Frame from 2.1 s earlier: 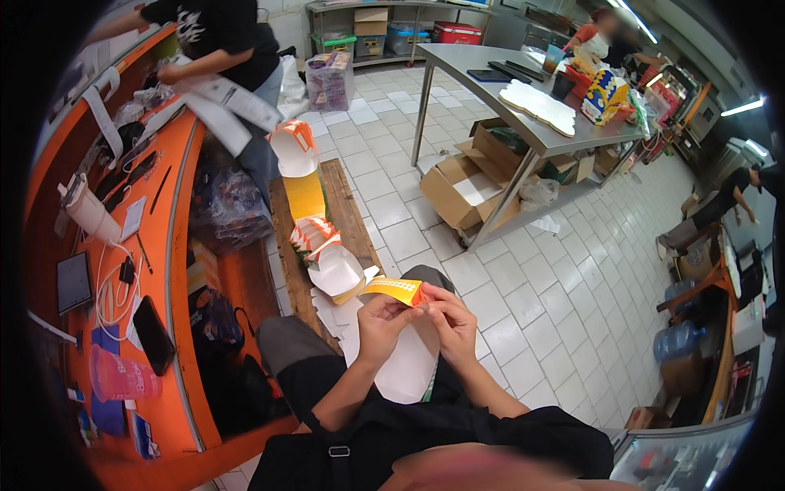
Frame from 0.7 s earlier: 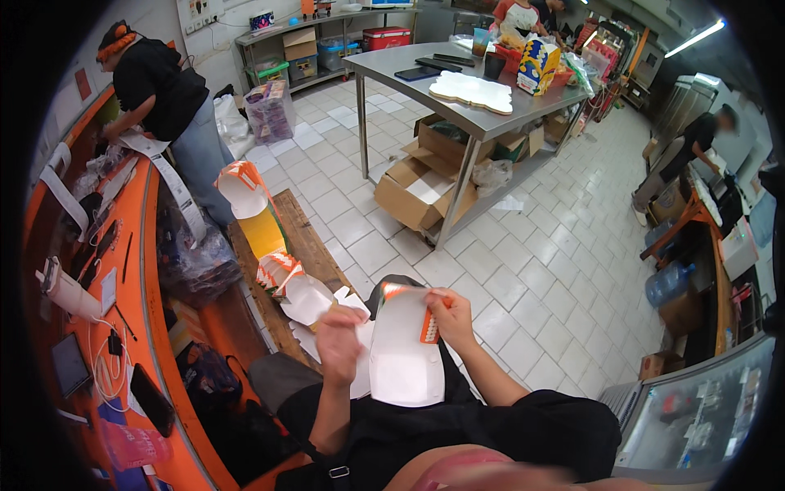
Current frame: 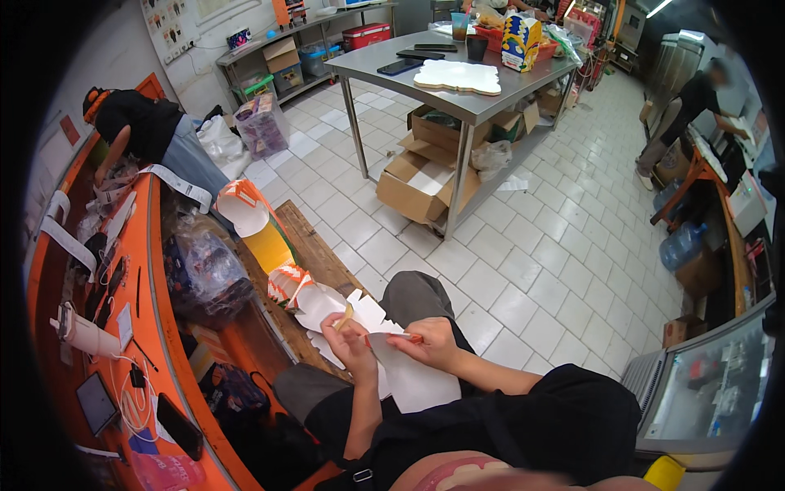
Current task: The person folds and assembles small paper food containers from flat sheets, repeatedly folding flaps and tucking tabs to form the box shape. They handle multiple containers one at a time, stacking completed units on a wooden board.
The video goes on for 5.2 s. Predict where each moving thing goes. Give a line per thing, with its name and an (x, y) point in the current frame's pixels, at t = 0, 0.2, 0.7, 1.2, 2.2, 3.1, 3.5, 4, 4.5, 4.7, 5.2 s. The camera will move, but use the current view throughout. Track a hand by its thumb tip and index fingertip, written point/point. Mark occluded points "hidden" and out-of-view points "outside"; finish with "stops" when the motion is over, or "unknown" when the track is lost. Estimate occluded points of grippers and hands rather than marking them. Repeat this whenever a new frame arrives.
printed paper food box: (411, 368) (406, 361) (384, 364) (386, 364) (378, 334) (341, 332) (379, 311) (312, 296) (327, 315) (327, 311) (317, 305)
left hand: (345, 328)/(355, 321) (367, 328)/(374, 319) (340, 341)/(351, 335) (347, 343)/(358, 341) (337, 338)/(346, 323) (338, 327)/(333, 328) (328, 346)/(307, 332) (316, 321)/(292, 297) (324, 326)/(305, 324) (350, 337)/(333, 330) (405, 367)/(402, 364)
right hand: (392, 338)/(408, 338) (397, 320)/(408, 329) (683, 285)/(717, 230) unknown

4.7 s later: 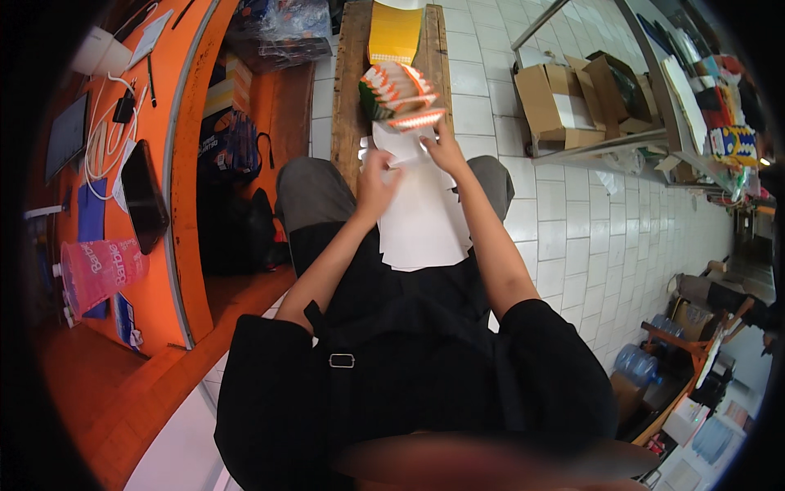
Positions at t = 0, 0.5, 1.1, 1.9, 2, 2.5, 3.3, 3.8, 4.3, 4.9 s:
printed paper food box: (421, 215) (418, 208) (489, 234) (468, 200) (471, 201) (477, 210) (551, 210) (524, 200) (481, 187) (498, 209)
left hand: (408, 181)/(395, 160) (438, 256)/(435, 248) (491, 294)/(483, 280) (487, 274)/(484, 267) (488, 273)/(485, 263) (488, 274)/(491, 247) (519, 262)/(532, 236) (535, 218)/(536, 210) (523, 224)/(524, 193) (533, 257)/(548, 232)
right hand: (424, 138)/(440, 115) (496, 199)/(506, 182) (500, 275)/(497, 266) (494, 273)/(487, 270) (496, 272)/(488, 268) (493, 276)/(488, 273) (528, 262)/(533, 246) (549, 255)/(553, 249) (547, 239)/(546, 223) (532, 249)/(548, 228)

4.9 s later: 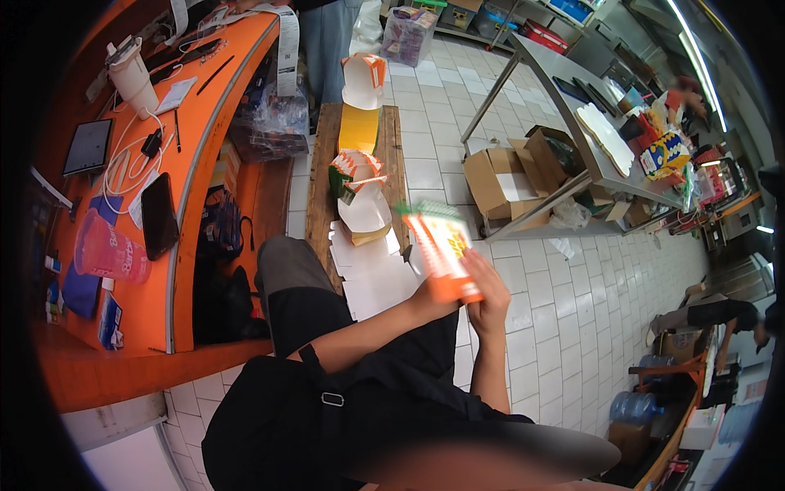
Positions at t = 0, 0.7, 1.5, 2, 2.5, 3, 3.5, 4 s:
printed paper food box: (439, 255) (431, 292) (396, 246) (414, 244) (441, 274) (430, 281) (414, 280) (418, 280)
left hand: (475, 289)/(482, 265) (451, 252)/(447, 245) (463, 273)/(463, 251) (463, 267)/(454, 267) (441, 325)/(434, 316) (433, 341)/(434, 336) (439, 317)/(437, 315) (437, 321)/(436, 311)
right hand: (470, 278)/(478, 256) (484, 279)/(482, 265) (457, 280)/(458, 265) (451, 283)/(478, 269) (444, 306)/(443, 304) (445, 309)/(445, 310) (446, 314)/(443, 316) (444, 319)/(440, 320)

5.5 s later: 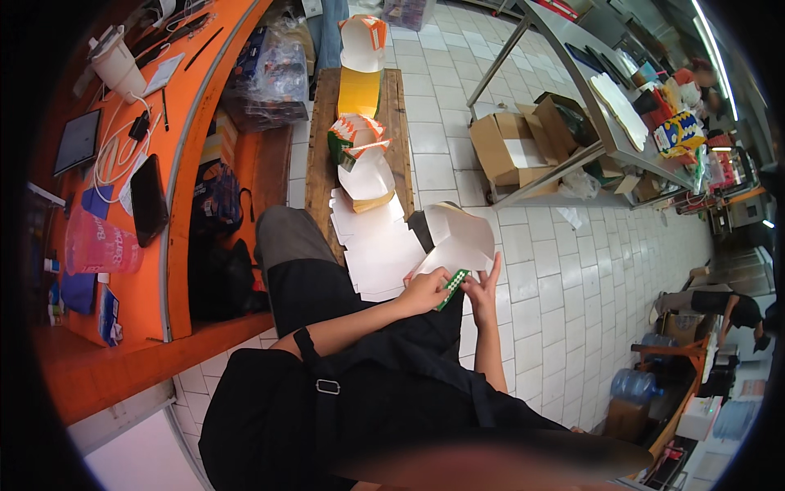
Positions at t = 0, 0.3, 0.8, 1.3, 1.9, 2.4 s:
printed paper food box: (454, 254) (451, 271) (431, 288) (431, 285) (440, 285) (441, 273)
left hand: (447, 292)/(446, 281) (454, 320)/(468, 296) (448, 294)/(449, 287) (456, 279)/(456, 271) (463, 262)/(457, 243) (446, 224)/(441, 216)
right hand: (466, 278)/(493, 255) (492, 258)/(486, 257) (471, 261)/(464, 263) (467, 271)/(461, 271) (464, 251)/(462, 231) (484, 244)/(480, 234)

